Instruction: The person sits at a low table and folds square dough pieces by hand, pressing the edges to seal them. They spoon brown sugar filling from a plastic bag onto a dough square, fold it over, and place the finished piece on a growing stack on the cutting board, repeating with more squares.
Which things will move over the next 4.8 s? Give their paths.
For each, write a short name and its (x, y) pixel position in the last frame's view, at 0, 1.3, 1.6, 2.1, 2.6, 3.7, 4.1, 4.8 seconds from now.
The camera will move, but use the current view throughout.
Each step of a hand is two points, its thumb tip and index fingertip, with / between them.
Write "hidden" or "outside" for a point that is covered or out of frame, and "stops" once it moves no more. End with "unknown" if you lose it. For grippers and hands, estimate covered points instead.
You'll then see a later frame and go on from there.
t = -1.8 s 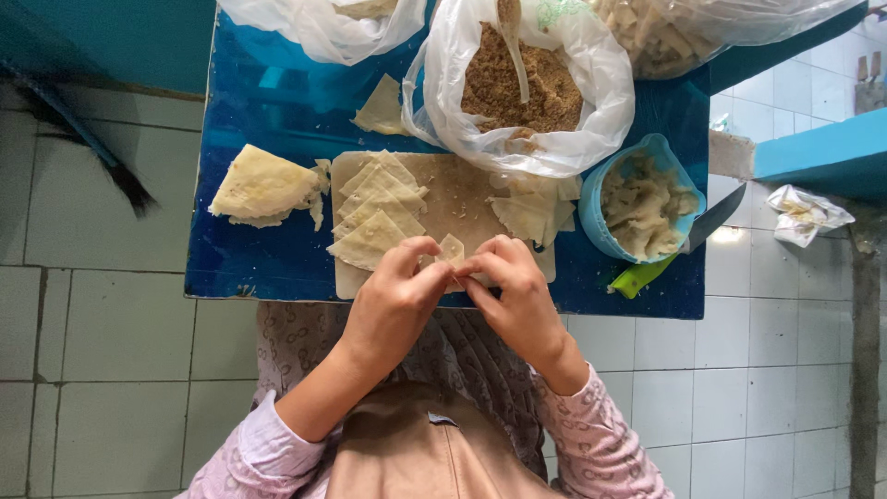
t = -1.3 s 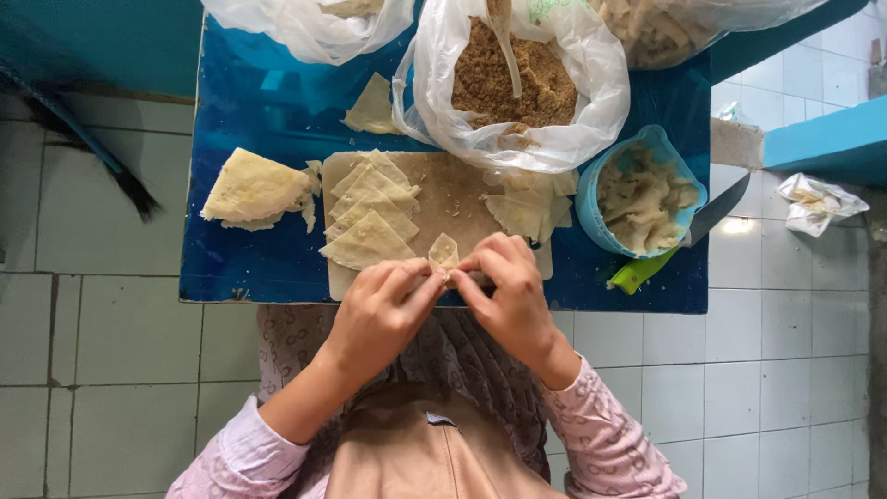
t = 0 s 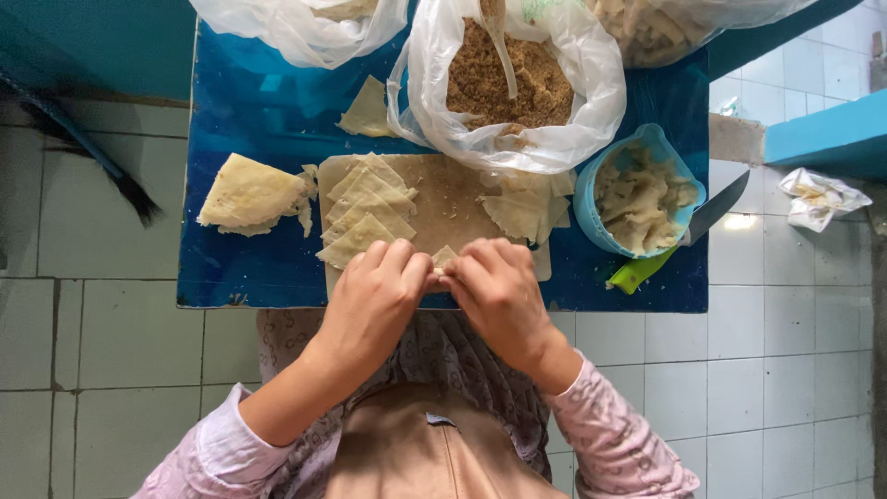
small pale plastic spoon: (500, 46) (500, 46) (500, 46) (500, 46) (500, 46) (491, 32) (527, 61) (538, 104)
thin dough wrapper: (442, 266) (437, 253) (438, 248) (529, 130) hidden hidden hidden hidden
thin dough wrapper: (355, 238) (355, 238) (355, 238) (355, 238) (355, 238) (355, 238) (355, 238) (424, 257)
left hand: (434, 278)/(420, 272) (418, 278)/(425, 233) (409, 257)/(423, 211) (258, 218)/(218, 171) (304, 206)/(295, 200) (421, 267)/(408, 261) (411, 263)/(404, 247) (393, 269)/(394, 238)
right hand: (447, 280)/(451, 270) (445, 275)/(448, 235) (441, 254)/(442, 224) (540, 159)/(554, 135) (433, 203)/(428, 197) (499, 79)/(514, 86) (541, 88)/(548, 77) (586, 103)/(577, 106)

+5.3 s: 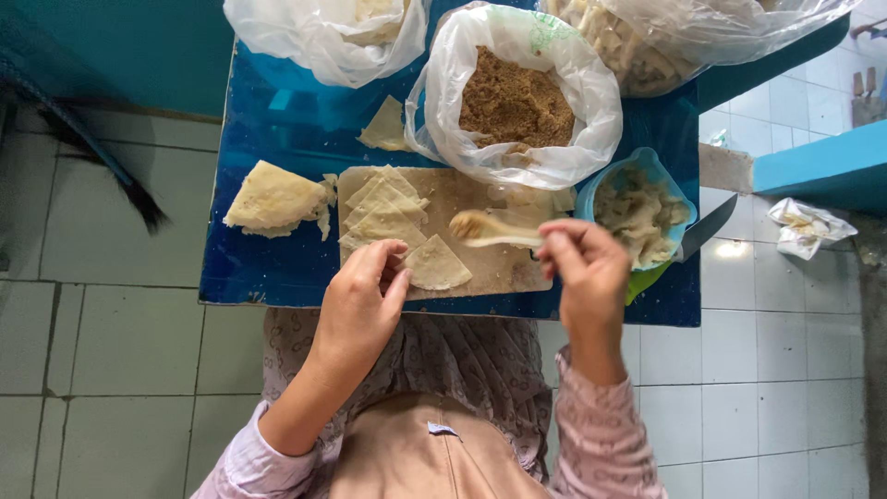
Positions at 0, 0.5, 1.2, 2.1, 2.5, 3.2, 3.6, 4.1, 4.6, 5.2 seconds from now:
small pale plastic spoon: (499, 233) (465, 271) (467, 269) (515, 64) stops
thin dough wrapper: (435, 266) (436, 265) (436, 263) (432, 252) (422, 255) (432, 254) stops
left hand: (407, 273)/(401, 248) (411, 272)/(403, 245) (413, 272)/(405, 245) (423, 265)/(418, 256) (416, 269)/(409, 246) (417, 291)/(423, 262) (427, 253)/(415, 247) (406, 276)/(424, 247) (413, 255)/(412, 248) (411, 273)/(413, 258)
right hand: (556, 234)/(546, 229) (506, 293)/(506, 284) (509, 293)/(508, 285) (450, 259)/(463, 257) (436, 258)/(440, 246) (444, 271)/(450, 263) (437, 260)/(445, 256) (438, 261)/(435, 245) (437, 259)/(440, 253) (435, 267)/(438, 259)

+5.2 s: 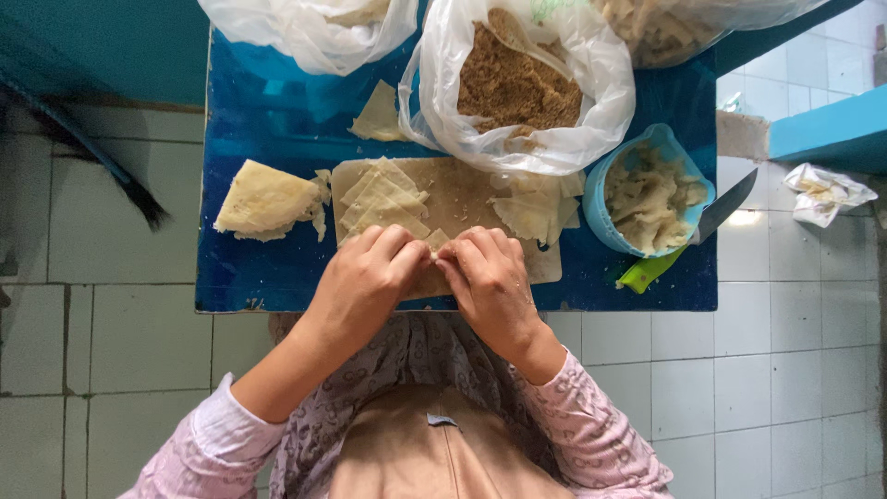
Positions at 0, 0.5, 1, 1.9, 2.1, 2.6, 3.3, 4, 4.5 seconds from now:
small pale plastic spoon: (527, 44) (527, 44) (527, 44) (527, 44) (527, 44) (527, 44) (527, 44) (560, 106) (557, 132)
thin dough wrapper: (435, 249) (438, 256) (437, 255) (550, 119) hidden hidden hidden hidden hidden
thin dough wrapper: (381, 219) (381, 219) (381, 219) (381, 219) (381, 219) (380, 230) (444, 250) stops
left hand: (417, 278)/(419, 261) (431, 274)/(425, 266) (412, 282)/(426, 236) (328, 231)/(305, 182) (342, 208)/(327, 184) (349, 205)/(342, 200) (396, 261)/(390, 241) (422, 258)/(416, 232) (415, 259)/(402, 228)
right hand: (442, 269)/(445, 261) (449, 270)/(447, 260) (454, 285)/(451, 238) (560, 160)/(576, 148) outside (420, 263)/(396, 238) (580, 139)/(576, 130) (576, 99)/(576, 97) (598, 139)/(596, 135)

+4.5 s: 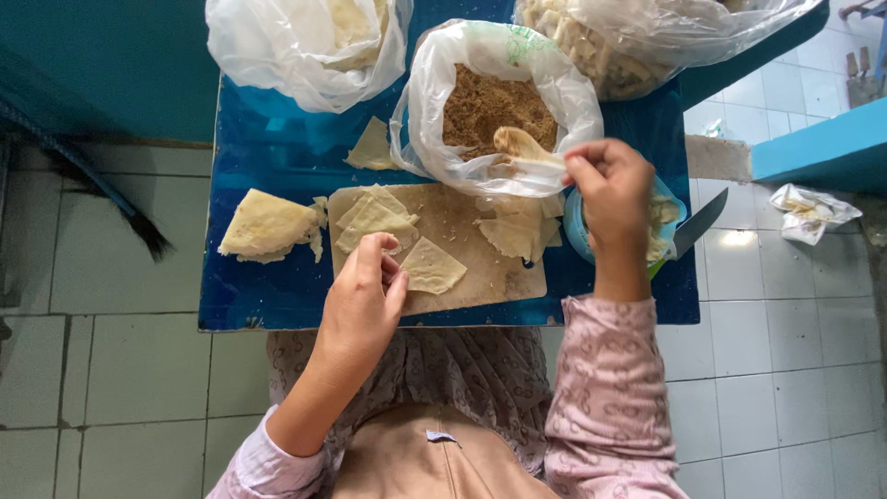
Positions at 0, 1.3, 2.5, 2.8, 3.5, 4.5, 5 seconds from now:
small pale plastic spoon: (535, 154) (513, 133) (486, 102) stops
left hand: (405, 273)/(392, 244) (418, 279)/(410, 232) (415, 275)/(409, 267) (415, 273)/(410, 263) (416, 296)/(413, 269) (410, 295)/(410, 274) (403, 294)/(405, 277)
right hand: (573, 159)/(571, 156) (558, 163)/(552, 157) (443, 270)/(444, 264) (434, 276)/(427, 266) (440, 282)/(432, 270) (428, 288)/(433, 279) (426, 300)/(429, 283)

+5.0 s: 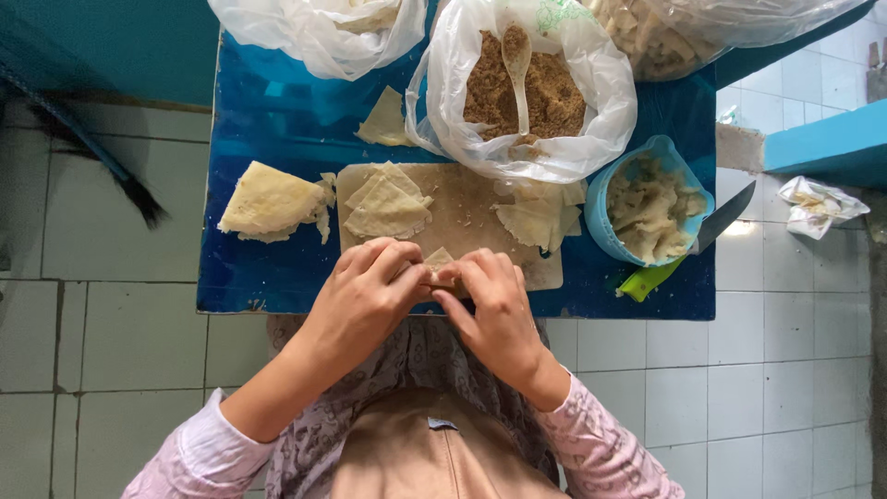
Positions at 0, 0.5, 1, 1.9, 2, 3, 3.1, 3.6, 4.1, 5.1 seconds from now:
small pale plastic spoon: (518, 80) (518, 80) (518, 80) (518, 80) (518, 80) (518, 80) (518, 80) (519, 90) (548, 124) (473, 267)
thin dough wrapper: (384, 215) (384, 215) (384, 215) (384, 215) (384, 215) (380, 210) (384, 220) (442, 252) (442, 251) (438, 260)
left hand: (418, 289)/(421, 271) (430, 264)/(425, 252) (418, 297)/(419, 283) (320, 254)/(307, 193) (300, 242)/(271, 188) (357, 187)/(345, 178) (358, 187)/(345, 181) (422, 262)/(401, 249) (421, 257)/(415, 241) (410, 272)/(400, 231)
right hand: (442, 296)/(445, 278) (445, 283)/(450, 269) (437, 294)/(440, 283) (438, 265)/(435, 244) (437, 263)/(434, 241) (416, 247)/(403, 228) (425, 255)/(416, 241) (524, 124)/(538, 121) (568, 120)/(568, 119) (512, 271)/(510, 267)

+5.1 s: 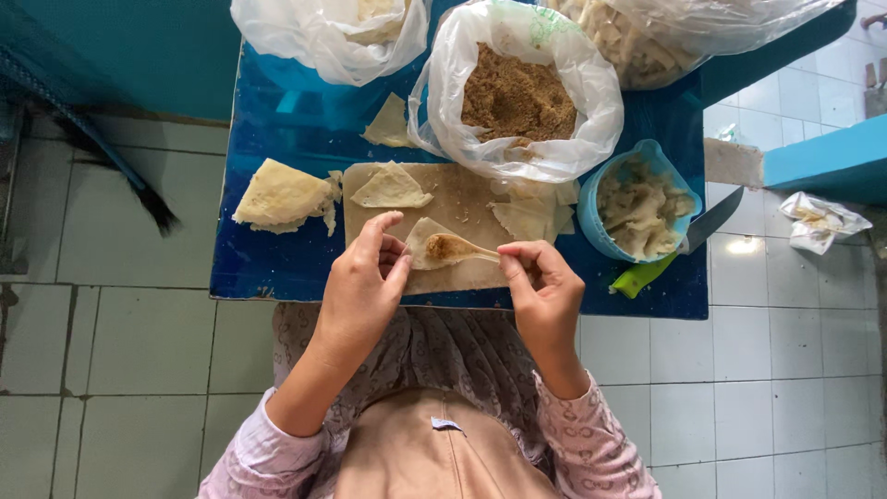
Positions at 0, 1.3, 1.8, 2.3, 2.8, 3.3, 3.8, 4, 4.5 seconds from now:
small pale plastic spoon: (468, 251) (473, 240) (548, 69) stops
thin dough wrapper: (435, 245) (427, 242) (436, 233) (426, 235) (425, 230) stops
left hand: (408, 256)/(399, 217) (410, 256)/(399, 213) (424, 249)/(420, 229) (421, 250)/(410, 224) (418, 250)/(405, 224) (422, 255)/(419, 226) (420, 269)/(419, 240) (412, 265)/(420, 238) (418, 244)/(414, 237)
right hand: (506, 256)/(504, 253) (517, 247)/(515, 242) (540, 146)/(545, 139) (450, 233)/(448, 218) (440, 248)/(442, 238) (438, 245)/(440, 234) (443, 263)/(429, 239) (437, 244)/(441, 235) (433, 238)/(436, 232)

